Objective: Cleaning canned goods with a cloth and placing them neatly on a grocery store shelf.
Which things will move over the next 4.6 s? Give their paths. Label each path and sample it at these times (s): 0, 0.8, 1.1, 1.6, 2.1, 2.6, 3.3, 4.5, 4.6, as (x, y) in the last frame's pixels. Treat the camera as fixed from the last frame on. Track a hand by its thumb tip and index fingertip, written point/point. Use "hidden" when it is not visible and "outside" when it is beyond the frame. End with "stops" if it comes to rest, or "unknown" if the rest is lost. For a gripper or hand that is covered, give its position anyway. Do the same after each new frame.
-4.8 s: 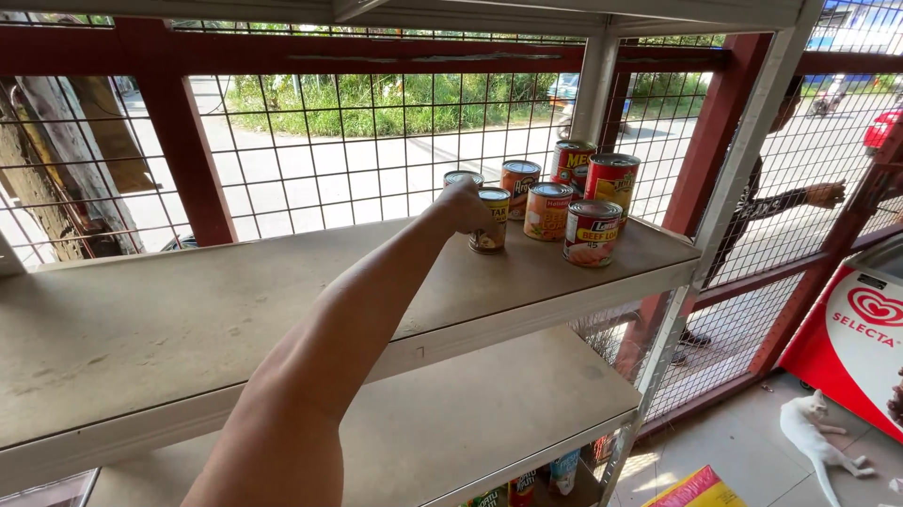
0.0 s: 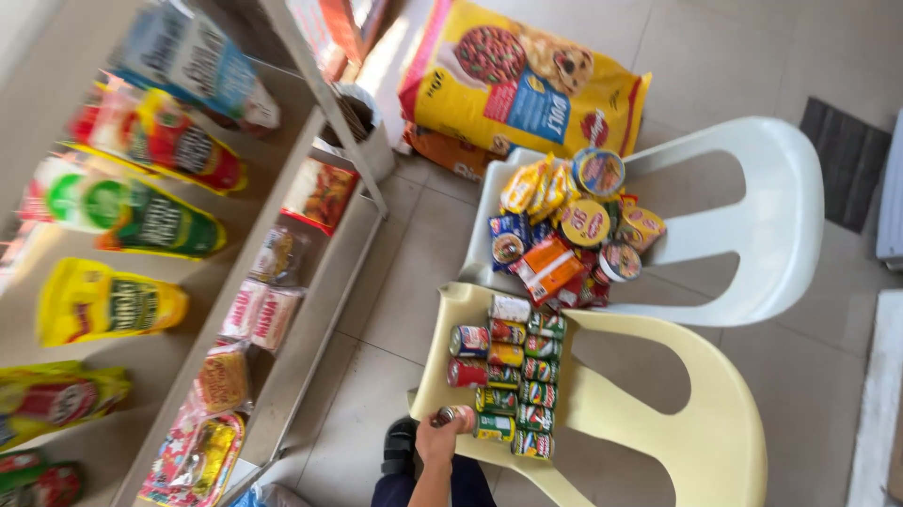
small orange-pink label can: (456, 418) outside outside outside outside outside outside outside outside
left hand: (461, 415)/(438, 411) outside outside outside outside outside outside outside outside

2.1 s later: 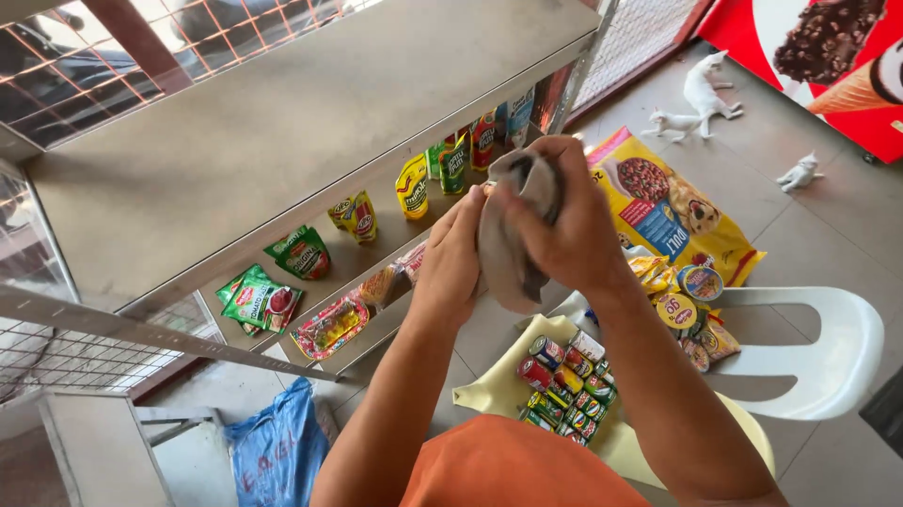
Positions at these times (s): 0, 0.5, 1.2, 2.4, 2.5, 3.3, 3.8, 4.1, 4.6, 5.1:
small orange-pink label can: (491, 208) (479, 221) (426, 229) (476, 222) (475, 222) (468, 221) (481, 216) (488, 225) (485, 221) (478, 236)
gray cleaning cloth: (515, 228) (517, 268) (441, 267) (488, 251) (489, 250) (495, 242) (490, 247) (523, 235) (494, 254) (511, 249)
left hand: (467, 193)/(503, 192) (458, 195)/(490, 185) (400, 201)/(438, 212) (462, 198)/(487, 191) (467, 196)/(491, 188) (456, 196)/(485, 186) (461, 198)/(488, 200) (484, 207)/(488, 191) (462, 199)/(497, 204) (472, 208)/(497, 225)
right hand: (503, 202)/(529, 157) (495, 240)/(507, 194) (411, 279)/(457, 196) (469, 216)/(496, 193) (475, 219)/(500, 198) (477, 208)/(500, 197) (465, 221)/(493, 192) (522, 194)/(533, 193) (467, 270)/(500, 195) (510, 219)/(516, 209)

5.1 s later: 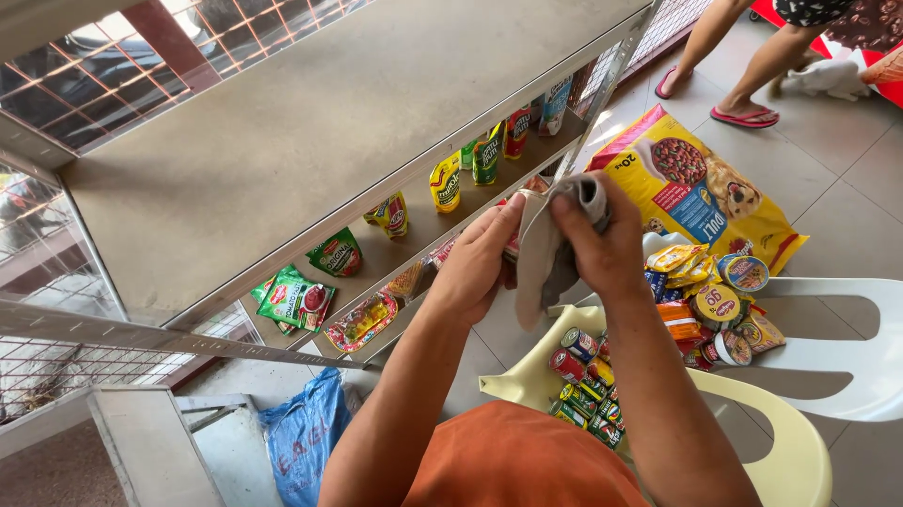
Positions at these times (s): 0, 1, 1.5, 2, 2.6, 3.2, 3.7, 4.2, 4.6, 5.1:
small orange-pink label can: (518, 230) (531, 221) (518, 225) (527, 231) (519, 233) (515, 235) (510, 232) (482, 221) (486, 230) (496, 232)
gray cleaning cloth: (553, 242) (594, 230) (553, 239) (580, 216) (550, 255) (559, 244) (555, 222) (512, 242) (522, 236) (539, 236)
left hand: (513, 200)/(538, 217) (514, 194)/(542, 201) (504, 196)/(536, 213) (508, 200)/(536, 216) (505, 205)/(535, 214) (498, 202)/(526, 220) (491, 197)/(520, 209) (472, 203)/(496, 207) (480, 208)/(492, 205) (478, 204)/(509, 207)
right hand: (552, 211)/(559, 200) (612, 188)/(576, 176) (536, 222)/(549, 192) (595, 184)/(579, 174) (535, 246)/(553, 200) (542, 220)/(551, 197) (556, 195)/(556, 187) (502, 236)/(516, 192) (509, 222)/(514, 194) (550, 242)/(554, 190)

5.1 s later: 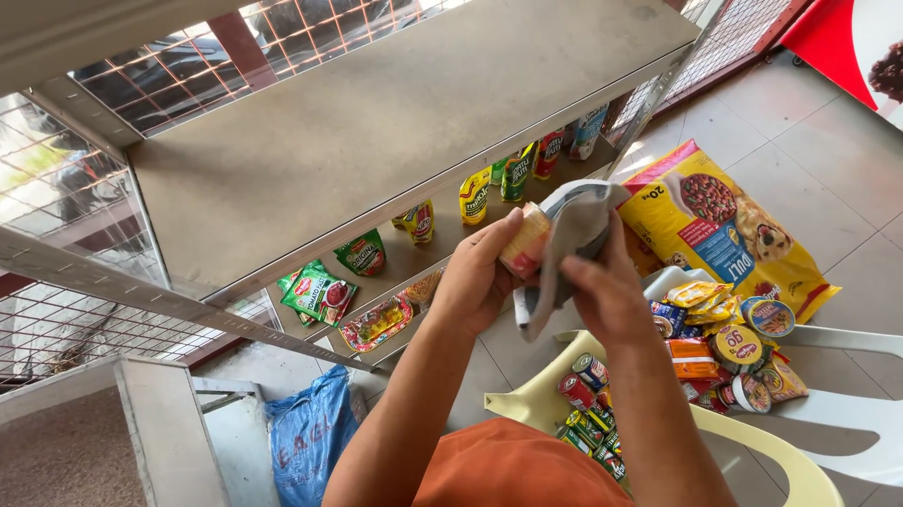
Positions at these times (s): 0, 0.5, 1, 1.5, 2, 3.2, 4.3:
small orange-pink label can: (526, 242) (528, 245) (538, 244) (542, 257) (549, 241) (540, 257) (540, 260)
gray cleaning cloth: (567, 251) (559, 273) (552, 282) (572, 283) (564, 286) (603, 268) (569, 271)
left hand: (513, 213)/(541, 220) (509, 220)/(542, 216) (520, 232)/(540, 218) (531, 241)/(550, 229) (535, 235)/(560, 227) (518, 228)/(557, 235) (532, 243)/(548, 227)
right hand: (578, 257)/(586, 209) (539, 262)/(559, 223) (536, 273)/(557, 234) (562, 264)/(577, 239) (558, 270)/(584, 223) (637, 229)/(613, 220) (554, 256)/(570, 231)

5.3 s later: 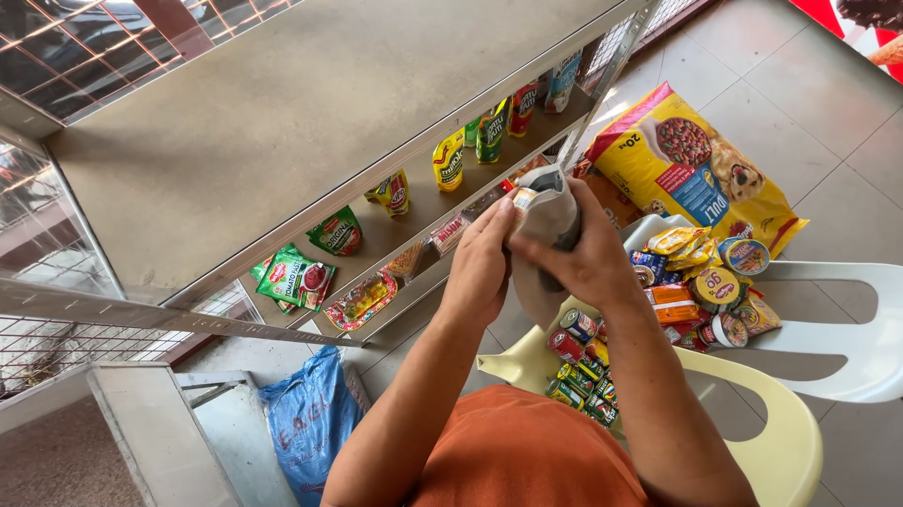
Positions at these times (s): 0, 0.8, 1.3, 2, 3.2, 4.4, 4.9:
small orange-pink label can: (523, 211) (522, 231) (525, 209) (533, 233) (549, 230) (535, 220) (520, 220)
gray cleaning cloth: (545, 235) (580, 230) (544, 237) (578, 227) (598, 217) (560, 247) (538, 246)
left hand: (504, 203)/(533, 192) (506, 204)/(532, 201) (508, 196)/(527, 174) (502, 205)/(527, 191) (523, 206)/(549, 203) (516, 210)/(536, 204) (503, 210)/(515, 204)
right hand: (524, 230)/(541, 190) (617, 193)/(592, 184) (516, 261)/(546, 179) (575, 202)/(578, 197) (615, 184)/(597, 179) (542, 233)/(555, 197) (515, 239)/(532, 199)

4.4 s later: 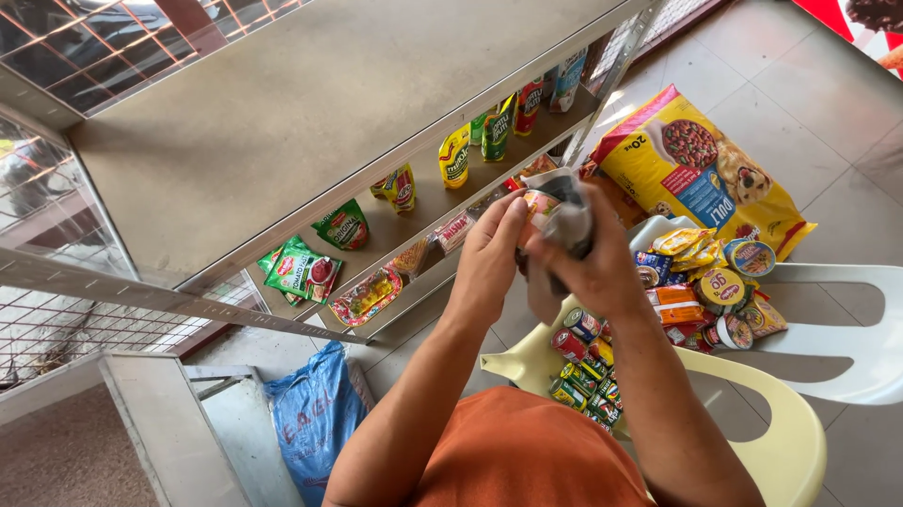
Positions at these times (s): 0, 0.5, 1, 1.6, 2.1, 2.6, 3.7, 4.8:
small orange-pink label can: (535, 214) (521, 214) (520, 218) (536, 211) (539, 225) (525, 211) (527, 236) (523, 242)
gray cleaning cloth: (559, 239) (537, 238) (539, 238) (557, 222) (572, 226) (545, 229) (582, 213) (567, 254)
left hand: (516, 204)/(537, 198) (503, 203)/(516, 198) (498, 204)/(518, 201) (524, 205)/(547, 197) (524, 210)/(548, 209) (508, 200)/(535, 196) (544, 238)/(538, 199) (555, 270)/(534, 205)
right hand: (541, 225)/(555, 191) (514, 230)/(532, 192) (520, 231)/(540, 195) (552, 231)/(563, 181) (560, 210)/(563, 193) (535, 243)/(551, 182) (594, 191)/(584, 188) (568, 263)/(559, 244)

